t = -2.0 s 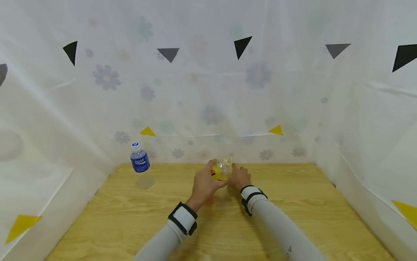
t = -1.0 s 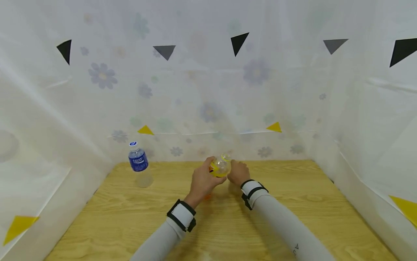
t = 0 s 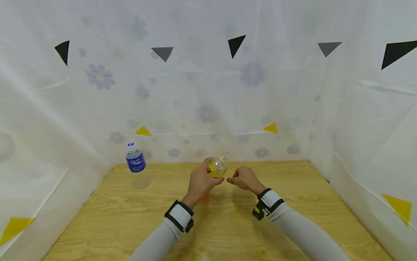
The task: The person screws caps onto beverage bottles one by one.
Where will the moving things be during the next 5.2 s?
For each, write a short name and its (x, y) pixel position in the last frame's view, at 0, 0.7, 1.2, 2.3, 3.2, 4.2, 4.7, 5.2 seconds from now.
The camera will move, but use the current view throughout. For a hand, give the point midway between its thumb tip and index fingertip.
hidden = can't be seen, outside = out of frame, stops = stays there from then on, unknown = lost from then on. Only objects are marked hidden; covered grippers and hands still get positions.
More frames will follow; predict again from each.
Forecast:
yellow bottle cap: hidden (234, 180) hidden (224, 155) stops
right hand: (233, 183) (233, 182) (233, 157) (224, 155) (224, 155) (223, 159) (223, 156) (223, 155)

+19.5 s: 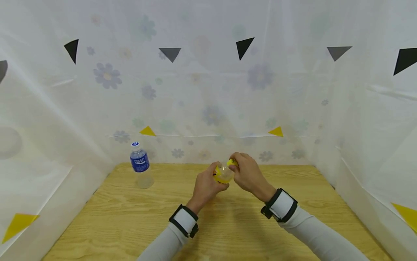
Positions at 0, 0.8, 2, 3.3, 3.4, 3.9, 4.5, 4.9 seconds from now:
orange drink bottle with yellow label: (219, 179) (220, 180) (218, 179) (219, 179) (219, 179) (219, 179) (183, 163) (165, 165)
yellow bottle cap: (232, 162) (234, 162) (231, 163) (233, 162) (233, 162) (233, 162) (182, 140) (161, 144)
left hand: (227, 175) (228, 175) (226, 174) (228, 175) (228, 175) (227, 175) (187, 154) (167, 157)

